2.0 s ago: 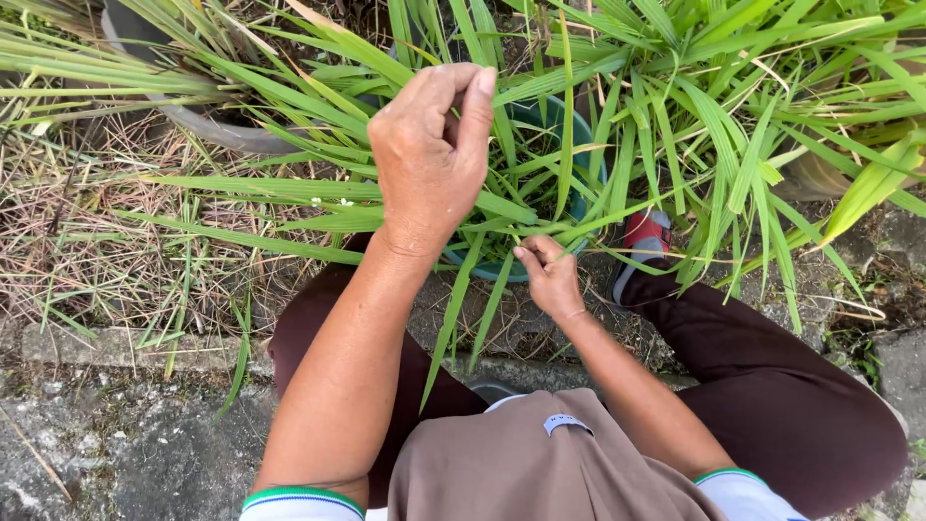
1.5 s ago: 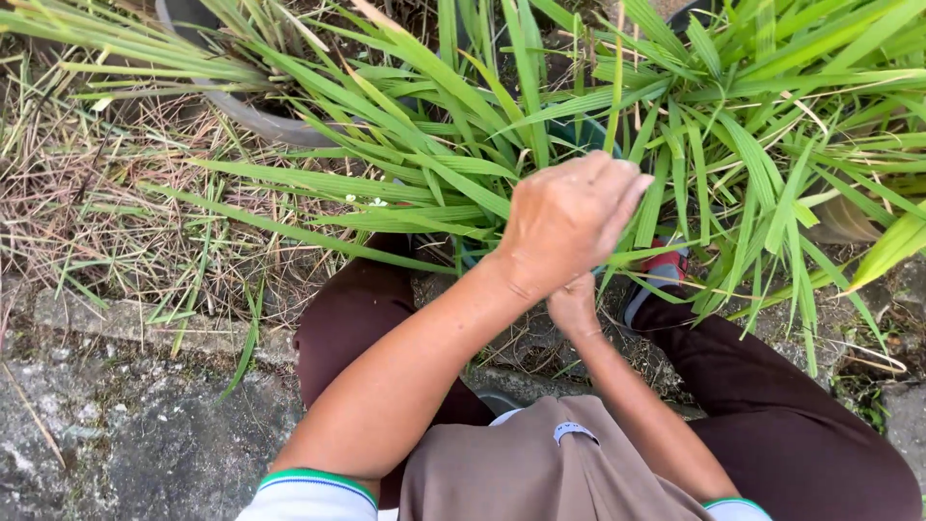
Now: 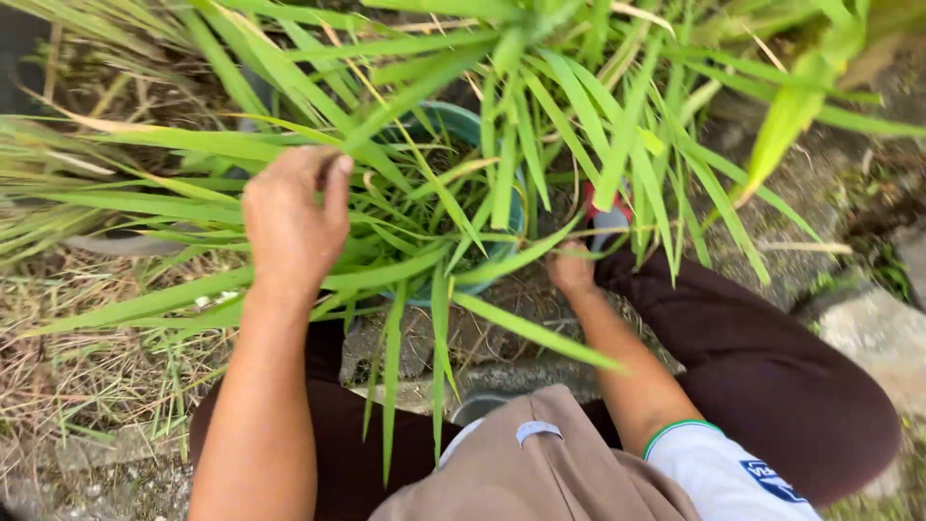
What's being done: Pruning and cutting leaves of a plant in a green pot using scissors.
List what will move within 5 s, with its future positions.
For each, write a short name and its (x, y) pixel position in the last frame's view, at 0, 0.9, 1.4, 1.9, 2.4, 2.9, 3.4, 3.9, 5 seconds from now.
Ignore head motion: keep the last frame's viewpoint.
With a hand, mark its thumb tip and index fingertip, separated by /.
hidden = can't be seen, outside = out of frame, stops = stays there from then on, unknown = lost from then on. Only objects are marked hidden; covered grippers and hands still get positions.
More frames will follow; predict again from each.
black-handled scissors: hidden hidden hidden hidden hidden hidden hidden (697, 203) (484, 167)
left hand: (341, 153)/(331, 149) (373, 195)/(364, 186) (410, 209)/(393, 205) (414, 176)/(398, 172) (325, 56)/(321, 46) (365, 135)/(349, 117) (311, 116)/(318, 122) (45, 273)/(32, 279) (482, 116)/(457, 90)
right hand: (547, 251)/(552, 242) (534, 229)/(531, 198) (516, 226)/(518, 203) (531, 226)/(530, 219) (503, 239)/(504, 225) (511, 252)/(512, 240) (565, 241)/(556, 233) (751, 224)/(741, 203) (523, 222)/(542, 216)

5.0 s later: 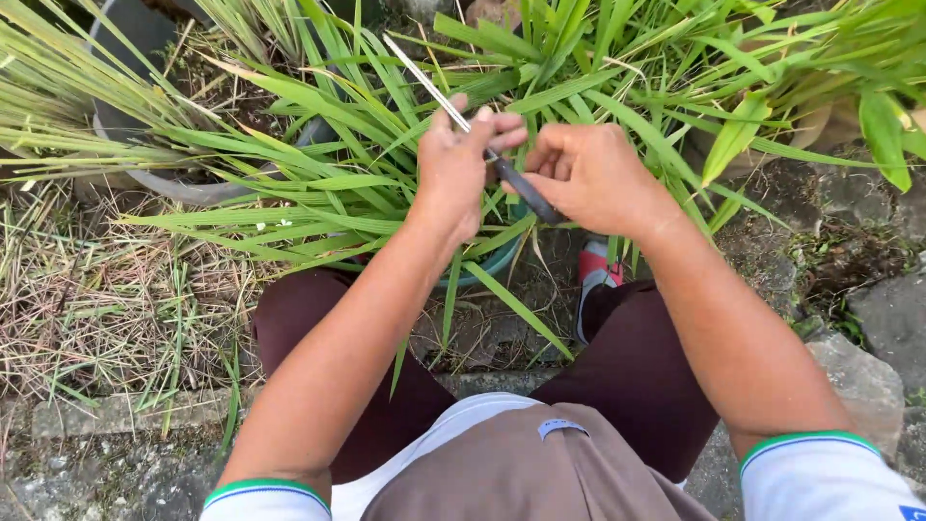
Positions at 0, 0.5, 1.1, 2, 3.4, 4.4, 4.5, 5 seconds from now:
black-handled scissors: (485, 149) (525, 131) (577, 231) (527, 201) (498, 203) (566, 173) (567, 175) (555, 209)
left hand: (487, 109)/(469, 96) (477, 96)/(486, 106) (467, 156)/(467, 155) (436, 156)/(436, 156) (446, 165)/(446, 165) (383, 293)/(391, 300) (523, 365)/(530, 363) (452, 263)/(454, 247)
right hand: (512, 190)/(527, 191) (541, 179)/(538, 173) (593, 270)/(594, 264) (533, 243)/(575, 221) (503, 238)/(541, 218) (588, 229)/(628, 182) (588, 229)/(626, 183) (583, 257)/(622, 209)

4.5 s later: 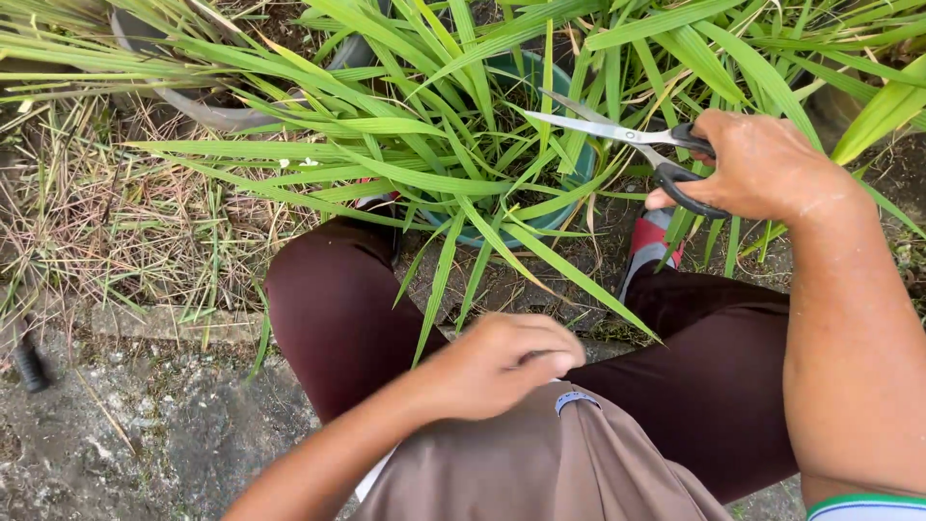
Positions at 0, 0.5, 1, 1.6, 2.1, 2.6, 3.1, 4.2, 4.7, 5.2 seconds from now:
black-handled scissors: (637, 137) (617, 180) (580, 212) (566, 212) (605, 135) (568, 180) (561, 189) (543, 166) (537, 163) (549, 157)
left hand: (566, 367)/(573, 363) (488, 225)/(491, 207) (472, 210)/(471, 207) (486, 217)/(490, 220) (391, 54)/(390, 73) (401, 154)/(406, 146) (411, 142)/(414, 136) (423, 143)/(424, 144) (417, 76)/(416, 78) (123, 237)/(117, 229)
right hand: (653, 206)/(709, 152) (644, 241)/(699, 185) (601, 260)/(636, 204) (592, 254)/(623, 220) (630, 200)/(675, 156) (592, 237)/(638, 189) (584, 241)/(623, 190) (561, 221)/(603, 158) (557, 221)/(600, 158) (562, 211)/(605, 162)

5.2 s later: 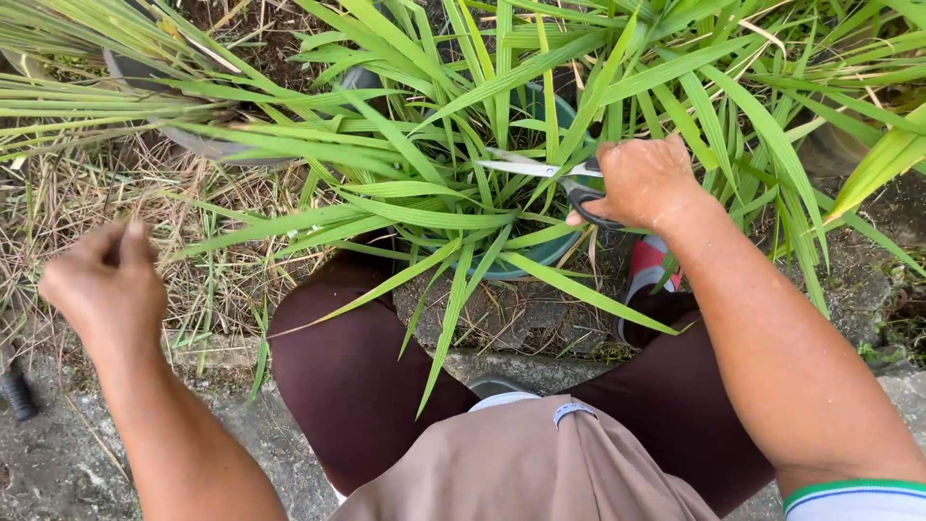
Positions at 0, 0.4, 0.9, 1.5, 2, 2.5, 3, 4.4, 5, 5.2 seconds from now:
black-handled scissors: (560, 172) (556, 159) (581, 137) (590, 133) (586, 138) (581, 151) (586, 153) (564, 163) (574, 160) (579, 153)
left hand: (137, 240)/(131, 231) (251, 155)/(267, 134) (454, 153)/(447, 146) (449, 132)/(453, 125) (451, 129)/(452, 129) (453, 128)/(456, 124) (465, 128)/(466, 125) (458, 143)/(461, 128) (461, 135)/(470, 115) (471, 93)/(470, 83)
right hand: (571, 226)/(615, 179) (560, 208)/(603, 164) (580, 190)/(632, 167) (587, 188)/(645, 170) (587, 195)/(645, 166) (579, 203)/(637, 172) (584, 204)/(643, 175) (574, 217)/(623, 177) (577, 211)/(629, 172) (580, 206)/(636, 163)

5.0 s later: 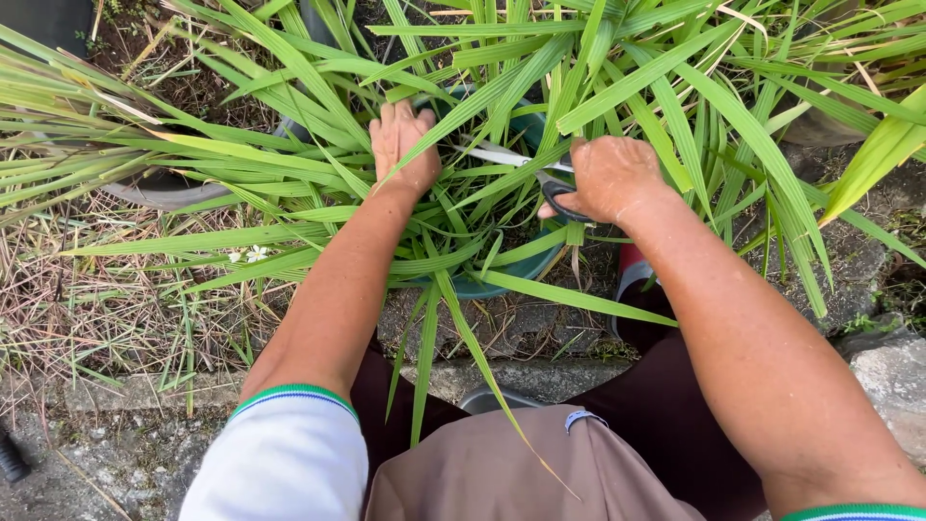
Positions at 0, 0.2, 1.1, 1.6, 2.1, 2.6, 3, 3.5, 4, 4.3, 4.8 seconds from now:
black-handled scissors: (532, 165) (538, 157) (537, 151) (546, 160) (534, 148) (538, 144) (543, 156) (513, 156) (519, 146) (480, 143) (487, 191)
thin green leaf piece: hidden hidden hidden hidden hidden hidden hidden hidden (411, 110) (305, 75) hidden
left hand: (417, 147)/(424, 125) (419, 104)/(417, 95) (433, 139)/(438, 123) (425, 134)/(438, 108) (435, 134)/(439, 128) (440, 130)/(445, 122) (437, 108)/(437, 102) (438, 107)/(448, 97) (415, 78)/(418, 78) (272, 82)/(280, 76) outside
right hand: (542, 218)/(591, 171) (544, 212)/(598, 160) (541, 204)/(599, 165) (541, 221)/(608, 184) (530, 209)/(593, 176) (530, 193)/(588, 163) (543, 214)/(601, 174) (533, 210)/(579, 180) (530, 200)/(563, 148) (509, 215)/(556, 176) (515, 248)/(558, 198)

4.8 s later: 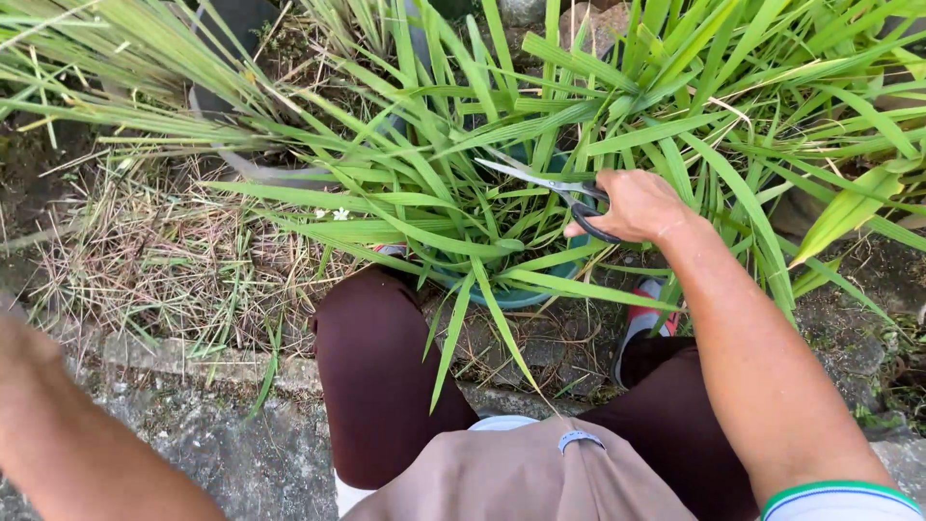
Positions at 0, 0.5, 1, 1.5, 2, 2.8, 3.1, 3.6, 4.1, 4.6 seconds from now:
black-handled scissors: (553, 185) (571, 188) (584, 174) (660, 126) (668, 130) (656, 128) (640, 124) (628, 135) (621, 143) (625, 145)
left hand: outside/(10, 230) (29, 403)/(29, 418) (356, 180)/(349, 178) (531, 223)/(522, 208) (507, 169)/(506, 147) (495, 110)/(496, 108) (359, 99)/(362, 100) (240, 322)/(200, 310) (488, 165)/(489, 164) (487, 129)/(486, 129)
right hand: (568, 235)/(610, 204) (576, 234)/(625, 207) (580, 219)/(635, 201) (638, 152)/(650, 168) (643, 149)/(658, 168) (636, 167)/(678, 177) (625, 168)/(673, 178) (618, 185)/(673, 184) (615, 193)/(671, 184) (624, 194)/(677, 180)

